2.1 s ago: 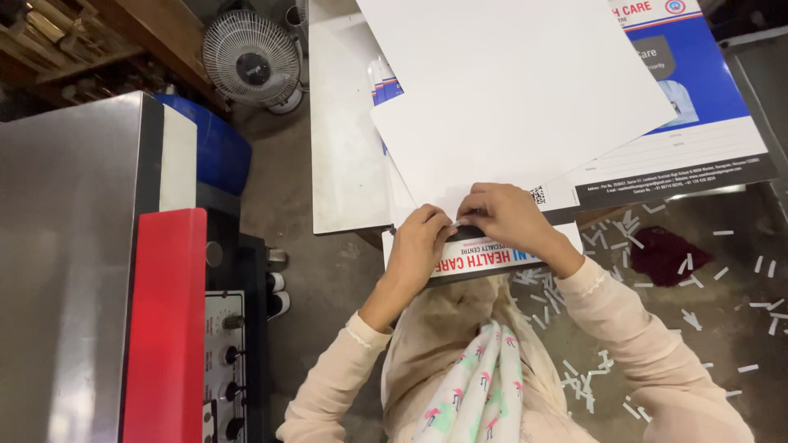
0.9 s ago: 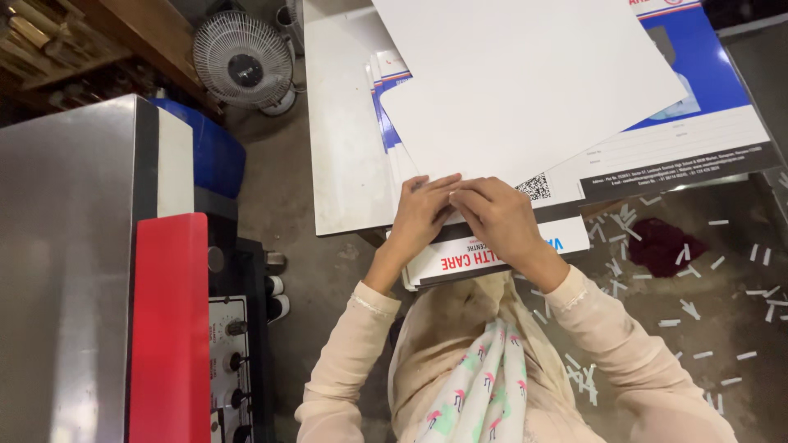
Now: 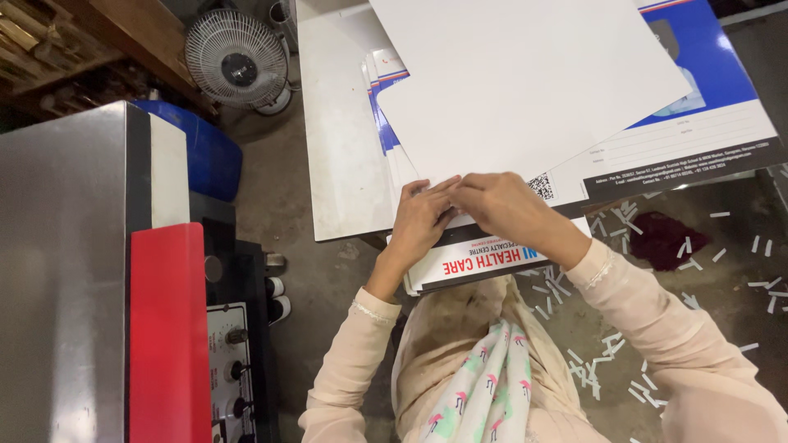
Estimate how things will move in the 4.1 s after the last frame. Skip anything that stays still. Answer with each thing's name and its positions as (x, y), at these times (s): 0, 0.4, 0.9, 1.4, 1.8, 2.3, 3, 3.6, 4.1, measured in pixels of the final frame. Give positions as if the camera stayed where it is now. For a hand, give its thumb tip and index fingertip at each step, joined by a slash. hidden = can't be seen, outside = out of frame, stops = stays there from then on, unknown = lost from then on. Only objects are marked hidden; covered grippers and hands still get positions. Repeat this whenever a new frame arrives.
printed health care folder sheet: (524, 74) (522, 76) (525, 79) (527, 82) (522, 78) (502, 87) (427, 79) (435, 84) (454, 91)
left hand: (458, 212)/(461, 198) (454, 214)/(460, 203) (457, 208)/(456, 200) (454, 204)/(462, 187) (453, 205)/(453, 201) (478, 206)/(475, 195) (447, 146)/(419, 117) (453, 155)/(422, 116) (477, 175)/(482, 138)
right hand: (461, 205)/(457, 199) (464, 211)/(465, 206) (459, 205)/(452, 193) (460, 203)/(458, 193) (459, 195)/(460, 189) (535, 221)/(539, 210) (551, 194)/(560, 197) (491, 165)/(529, 99) (516, 256)/(548, 193)

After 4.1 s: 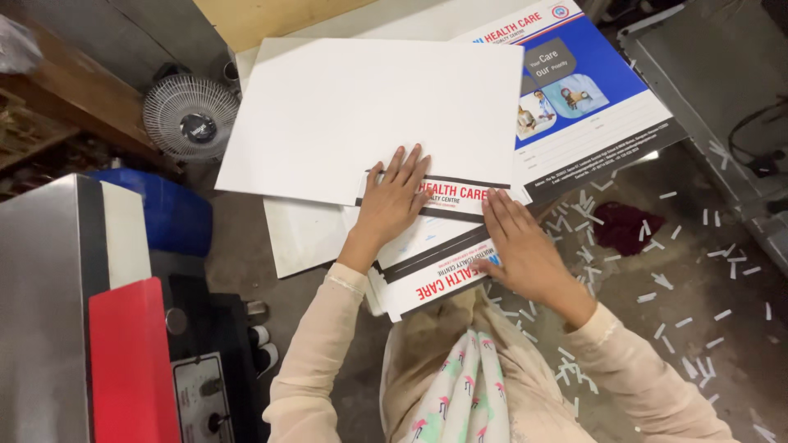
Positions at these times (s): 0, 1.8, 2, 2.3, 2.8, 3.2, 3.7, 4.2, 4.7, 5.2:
printed health care folder sheet: (376, 121) outside outside outside outside stops
printed health care folder sheet: (548, 135) (548, 135) (548, 135) (466, 132) (453, 107) (474, 64) (364, 132) (371, 116) (447, 126) (483, 85)
left hand: (426, 192)/(424, 158) outside outside outside (331, 310)/(265, 269) (456, 171)/(489, 132) (410, 206)/(393, 190) (402, 180)/(380, 149) (368, 160)/(362, 155) (407, 217)/(402, 194)
right hand: (472, 261)/(489, 199) (465, 243)/(465, 214) (462, 255)/(456, 209) (474, 296)/(443, 231) (496, 172)/(478, 152) (595, 159)/(559, 148) (479, 198)/(481, 181) (504, 164)/(518, 122) (562, 242)/(558, 247) (424, 227)/(422, 221)

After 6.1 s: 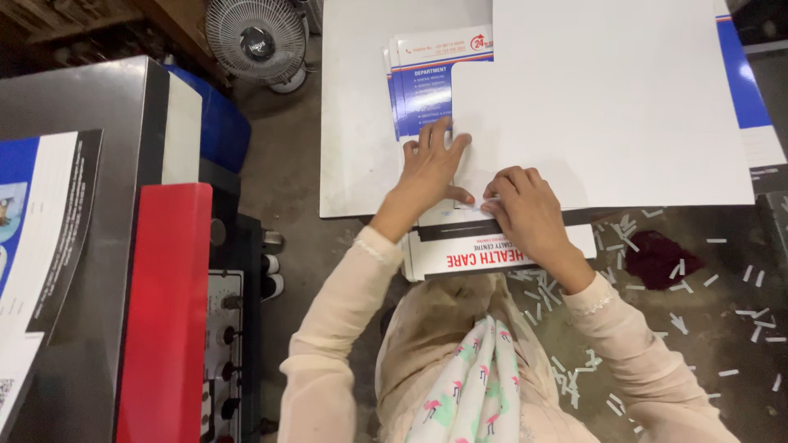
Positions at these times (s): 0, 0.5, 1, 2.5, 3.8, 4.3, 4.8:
printed health care folder sheet: (603, 92) (601, 100) (599, 99) (552, 124) (404, 106) (471, 111) (490, 132)
left hand: (468, 206)/(466, 147) (478, 209)/(485, 197) (476, 217)/(483, 205) (530, 280)/(531, 276) (451, 170)/(427, 124) (490, 243)/(483, 171) (499, 215)/(521, 182)
right hand: (487, 205)/(490, 193) (501, 209)/(498, 197) (487, 210)/(489, 204) (573, 280)/(571, 273) (519, 148)/(543, 87) (537, 267)/(536, 220) (560, 230)/(547, 219)

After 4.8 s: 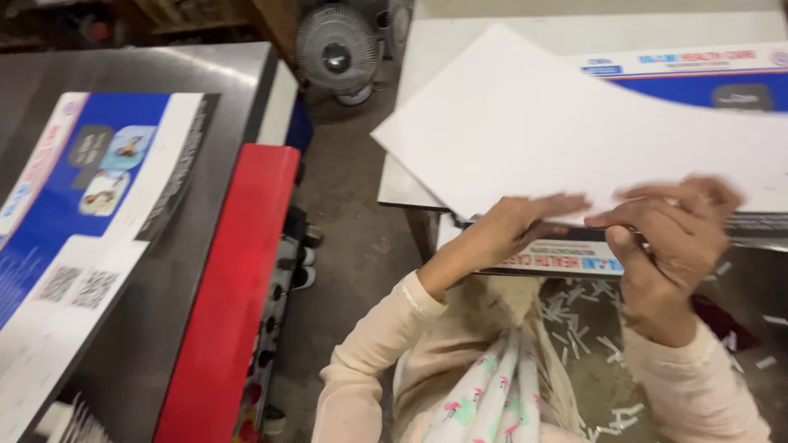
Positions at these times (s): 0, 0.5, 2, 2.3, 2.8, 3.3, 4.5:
printed health care folder sheet: (554, 141) (231, 120) (136, 175) stops
printed health care folder sheet: (689, 86) (689, 86) (689, 86) (689, 86) (618, 145) (556, 69) (537, 116)
left hand: (547, 228)/(574, 197) (133, 245)/(135, 200) (297, 299)/(256, 264) (419, 265)/(393, 231) (556, 314)/(541, 259) (548, 206)/(597, 181) (496, 200)/(498, 173)
right hand: (612, 233)/(599, 227) (281, 169)/(237, 146) (285, 232)/(258, 163) (536, 276)/(540, 193) (605, 229)/(606, 225) (730, 245)/(730, 246) (672, 244)/(678, 232)

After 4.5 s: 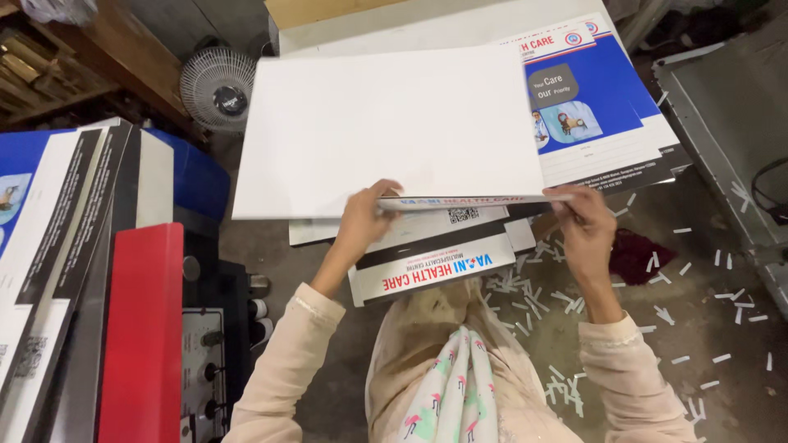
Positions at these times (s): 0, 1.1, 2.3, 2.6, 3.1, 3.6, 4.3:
printed health care folder sheet: (394, 129) (503, 108) (493, 106) (492, 106) (497, 110) (500, 118) (472, 145)
left hand: (400, 207)/(395, 182) (425, 227)/(411, 195) (429, 222)/(436, 209) (427, 224)/(435, 212) (426, 223)/(434, 210) (437, 220)/(436, 209) (419, 234)/(427, 222)
right hand: (555, 206)/(555, 194) (439, 227)/(443, 201) (431, 215)/(433, 210) (432, 216)/(433, 210) (433, 217)/(438, 213) (572, 233)/(592, 204) (565, 267)/(566, 261)

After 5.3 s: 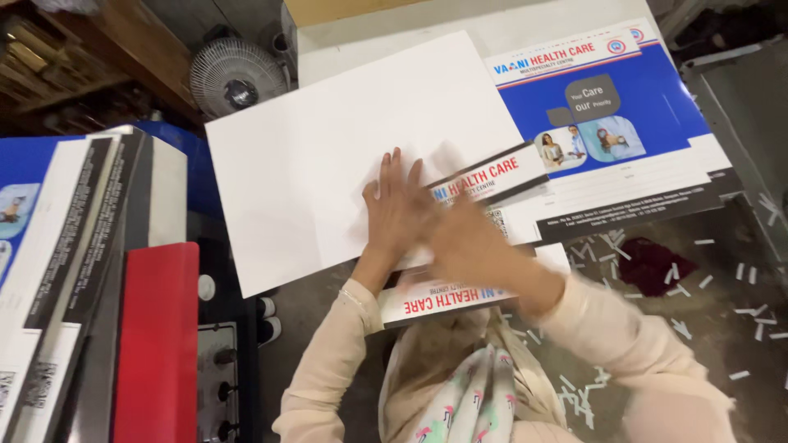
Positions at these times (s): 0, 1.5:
printed health care folder sheet: (369, 160) (459, 151)
left hand: (426, 194)/(415, 161) (514, 272)/(527, 234)
right hand: (421, 245)/(406, 180) (535, 275)/(524, 265)

